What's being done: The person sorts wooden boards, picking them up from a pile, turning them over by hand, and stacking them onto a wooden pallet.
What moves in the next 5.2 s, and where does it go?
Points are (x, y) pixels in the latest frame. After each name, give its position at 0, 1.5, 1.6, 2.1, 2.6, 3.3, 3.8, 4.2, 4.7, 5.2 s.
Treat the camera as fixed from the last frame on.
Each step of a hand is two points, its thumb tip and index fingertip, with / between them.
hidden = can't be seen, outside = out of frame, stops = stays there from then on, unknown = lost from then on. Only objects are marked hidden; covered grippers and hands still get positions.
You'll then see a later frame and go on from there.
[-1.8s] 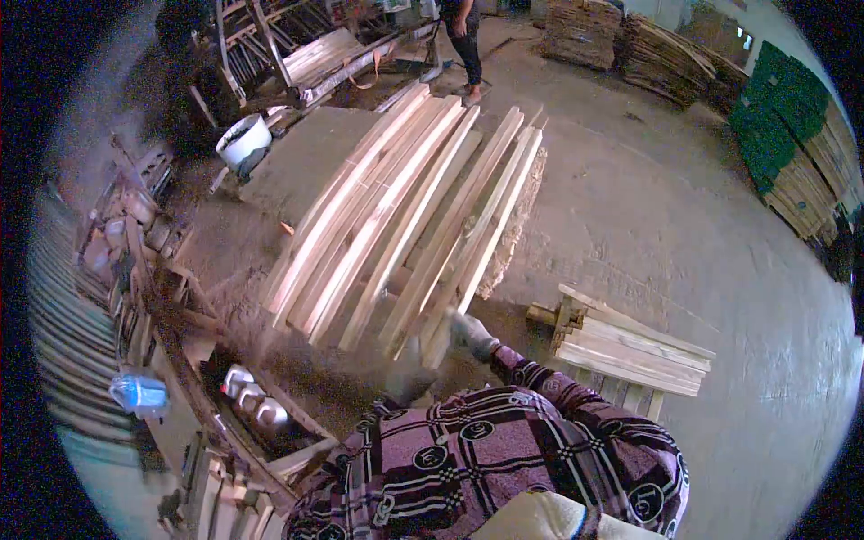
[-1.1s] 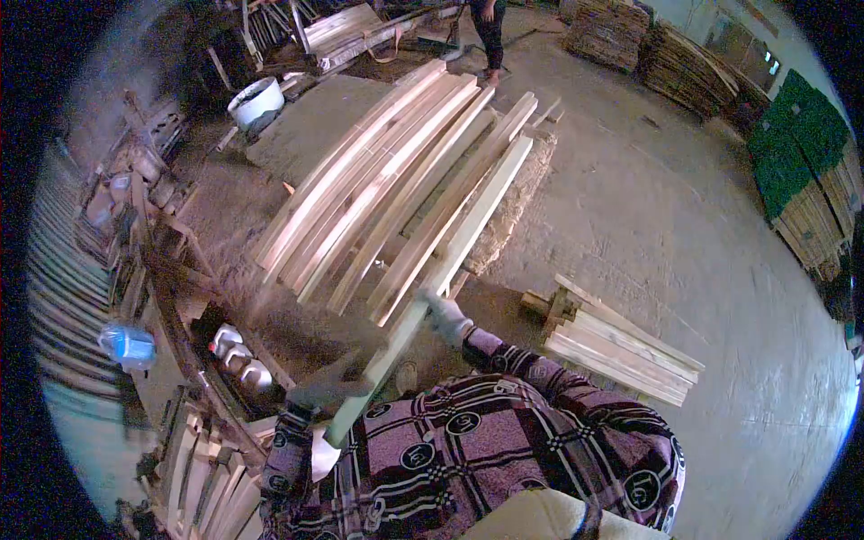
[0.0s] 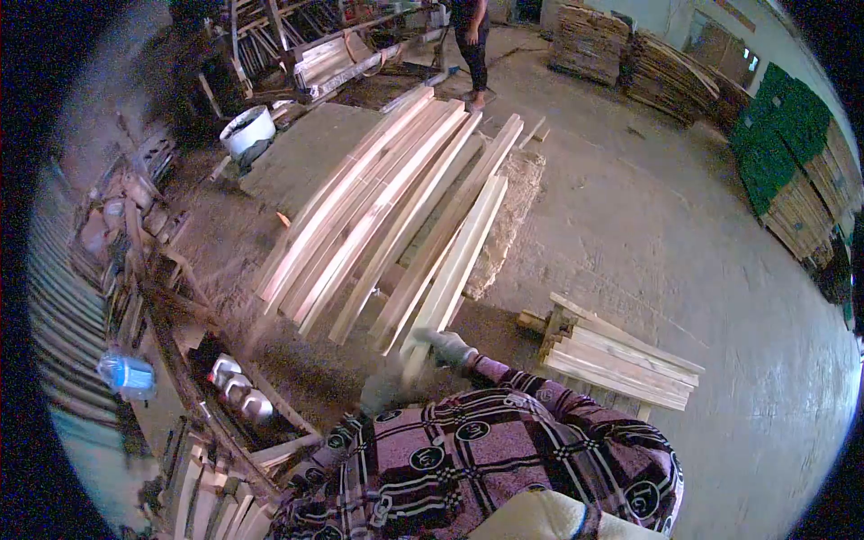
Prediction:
reddish wooden board: (464, 273) (447, 275) (447, 275) (452, 278) (451, 281) (449, 279) (450, 277) (452, 275) (452, 275) (448, 281)
left hand: (416, 383)/(417, 371) (402, 375)/(383, 340) (403, 377)/(386, 339) (402, 385)/(386, 353) (405, 389)/(384, 353) (402, 382)/(394, 352) (408, 383)/(398, 349) stops
right hand: (422, 334)/(415, 338) (436, 334)/(433, 331) (431, 335)/(429, 330) (563, 175)/(584, 16) (668, 218)/(675, 79) (458, 309)/(458, 304) (453, 319)/(454, 316) stops

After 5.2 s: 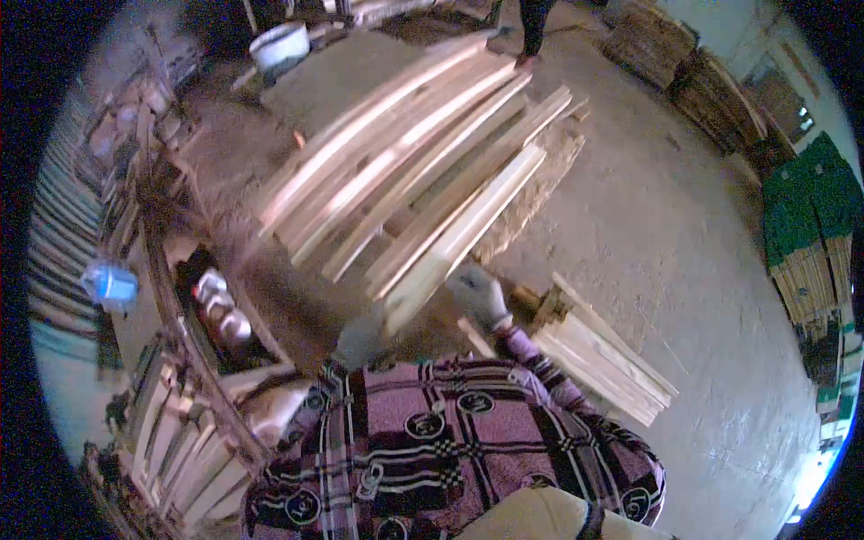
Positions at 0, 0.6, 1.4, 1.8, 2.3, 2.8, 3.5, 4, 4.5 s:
pale wooden board: (456, 234) (433, 256) (430, 245) (416, 227) (437, 220) (445, 215) (427, 188) (411, 206) (448, 216)
reddish wooden board: (464, 242) (441, 265) (439, 253) (425, 235) (447, 229) (480, 231) (485, 222) (487, 227) (492, 239)
pale wooden board: (416, 169) (416, 169) (416, 169) (416, 169) (416, 169) (416, 169) (416, 169) (416, 169) (437, 206)
left hand: (403, 333)/(398, 300) (394, 332)/(378, 292) (353, 331)/(353, 334) (350, 323)/(347, 323) (356, 309)/(364, 308) (392, 274)/(395, 264) (417, 206)/(408, 191) (386, 240)/(379, 209) (407, 264)/(411, 242)
right hand: (457, 281)/(456, 277) (432, 247)/(435, 242) (470, 294)/(467, 293) (460, 294)/(459, 291) (440, 256)/(432, 248) (461, 237)/(451, 235) (479, 207)/(486, 218) (504, 210)/(517, 213) (417, 235)/(415, 248)

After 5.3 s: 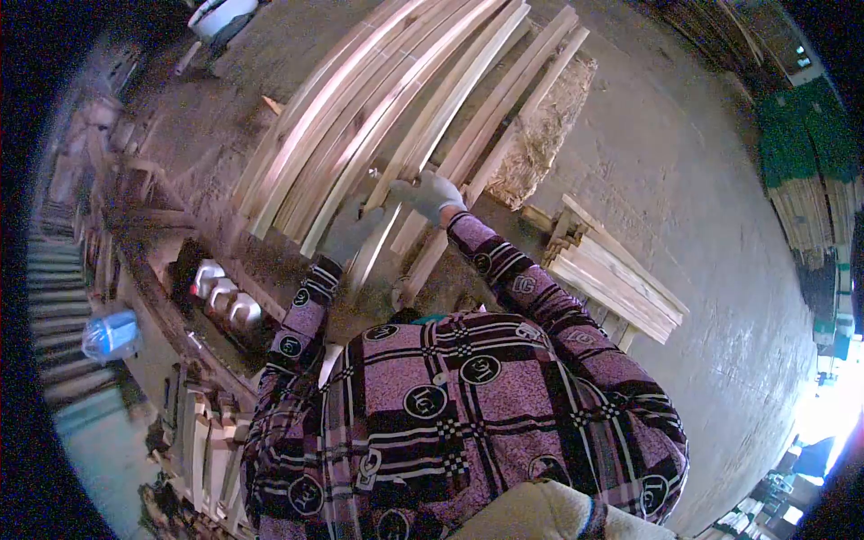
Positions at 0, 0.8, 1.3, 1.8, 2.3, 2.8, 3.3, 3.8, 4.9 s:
pale wooden board: (419, 151) (420, 155) (400, 167) (389, 173) (386, 166) (417, 121) (399, 167) (410, 196) (420, 180)
pale wooden board: (405, 148) (401, 149) (387, 163) (377, 168) (376, 160) (408, 113) (388, 159) (398, 189) (406, 173)
left hand: (383, 219)/(380, 202) (354, 227)/(353, 214) (330, 260)/(333, 248) (308, 276)/(336, 261) (369, 239)/(346, 211) (417, 137)/(406, 103) (374, 156)/(406, 178) (375, 190)/(405, 206) (399, 216)/(395, 204)
right hand: (396, 186)/(417, 186) (401, 192)/(405, 197) (415, 193)/(407, 178) (438, 176)/(429, 173) (475, 200)/(471, 201) (484, 233)/(485, 237) (485, 224)/(486, 224) (430, 157)/(432, 152) (427, 175)/(422, 165)

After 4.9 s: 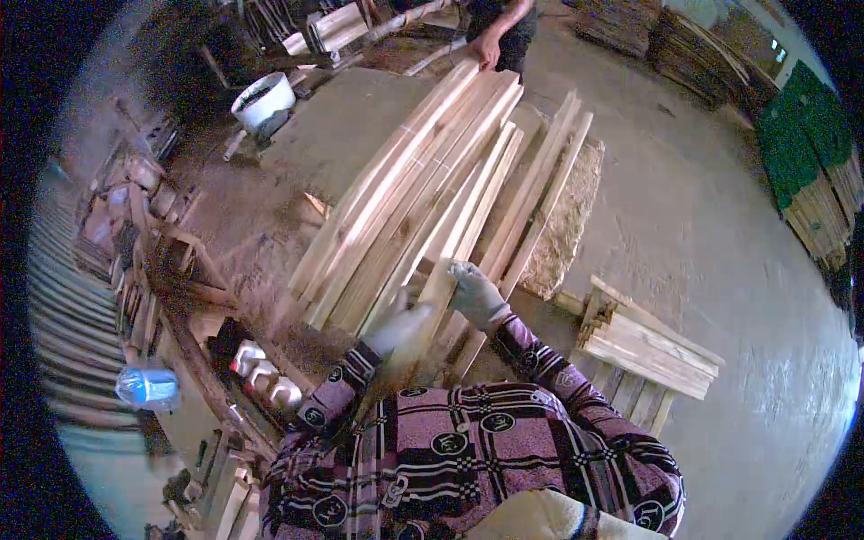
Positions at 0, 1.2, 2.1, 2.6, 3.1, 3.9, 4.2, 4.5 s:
pale wooden board: (447, 277) (440, 278) (398, 184) (392, 211) stops
pale wooden board: (435, 271) (427, 273) (388, 177) (384, 204) stops
knotty tan wooden board: (509, 221) (509, 221) (509, 221) (509, 221) (493, 238) (476, 247) stops
left hand: (432, 309)/(429, 299) (424, 320)/(409, 295) (397, 203)/(383, 184) (440, 255)/(430, 228) (458, 315)/(459, 311) (396, 333)/(422, 344) (389, 351)/(408, 348) (401, 359)/(410, 347)
right hand: (454, 273)/(449, 265) (515, 38)/(514, 27) (581, 273)/(581, 268) (535, 314)/(530, 310) (519, 319)/(513, 312) (437, 287)/(450, 307) (436, 298)/(453, 308) (432, 300)/(457, 301)

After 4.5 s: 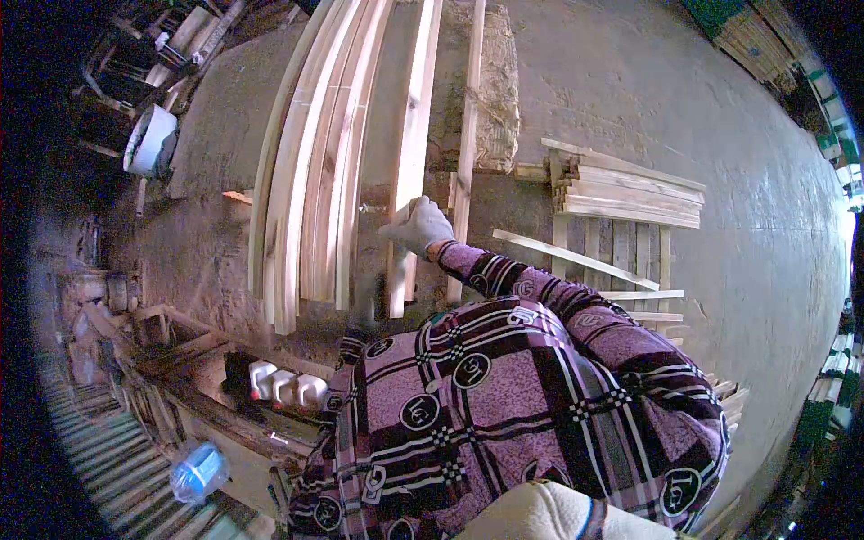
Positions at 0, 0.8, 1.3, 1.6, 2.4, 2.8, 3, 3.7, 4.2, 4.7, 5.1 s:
knotty tan wooden board: (410, 151) (393, 143) (418, 142) (439, 142) (405, 139) (415, 158) (410, 173) (416, 208) (403, 162) (361, 154) (331, 206)
pinkish tan wooden board: (424, 135) (424, 131) (498, 128) (490, 132) (425, 146) (430, 158) (422, 174) (427, 210) (414, 164) (373, 156) (344, 206)
left hand: (387, 300)/(390, 283) (377, 266)/(394, 255) (418, 282)/(423, 271) (451, 278)/(459, 282) (396, 276)/(408, 275) (407, 282)/(409, 276) (410, 284)/(414, 278) (414, 301)/(421, 296) (424, 257)/(391, 232) (382, 175)/(354, 152) (321, 203)/(335, 191)
right hand: (388, 227)/(414, 215) (410, 165)/(418, 174) (485, 168)/(486, 165) (471, 201)/(479, 191) (410, 178)/(406, 193) (422, 206)/(438, 202) (425, 216)/(436, 212) (448, 176)/(440, 172) (465, 177)/(458, 173) (456, 186)/(457, 195) (443, 176)/(441, 183)

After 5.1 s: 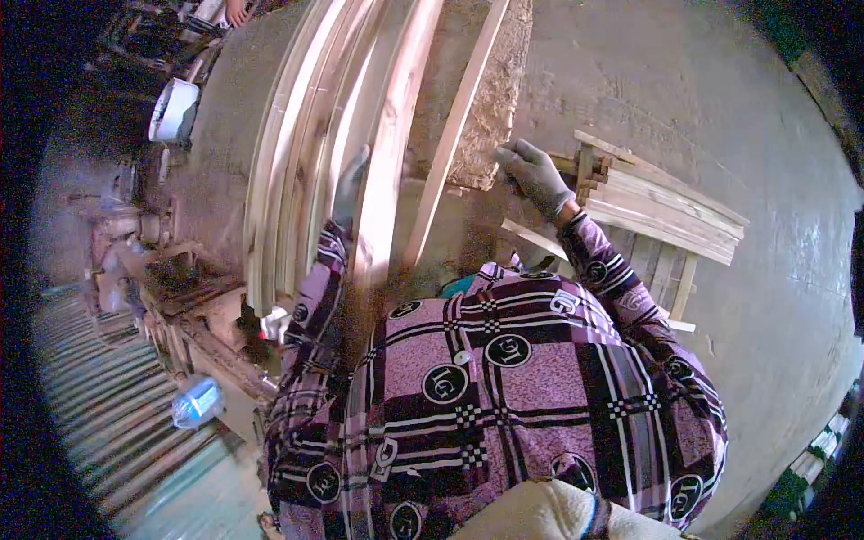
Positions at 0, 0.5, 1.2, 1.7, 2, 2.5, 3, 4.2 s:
knotty tan wooden board: (381, 159) (343, 156) (363, 139) (362, 147) (360, 145) (362, 139) (266, 126) (306, 101)
pinkish tan wooden board: (394, 162) (363, 157) (374, 141) (374, 146) (374, 147) (376, 139) (281, 127) (321, 103)
left hand: (371, 154)/(386, 145) (343, 184)/(372, 182) (378, 159)/(345, 137) (379, 156)/(354, 153) (379, 159)/(353, 154) (383, 162)/(359, 156) (292, 133)/(269, 114) (329, 113)/(305, 95)
right hand: (499, 150)/(495, 156) (487, 173)/(485, 178) (444, 169)/(446, 165) (344, 136)/(349, 128) (360, 132)/(363, 126) (474, 146)/(475, 150) (500, 144)/(501, 142) (512, 168)/(514, 169)

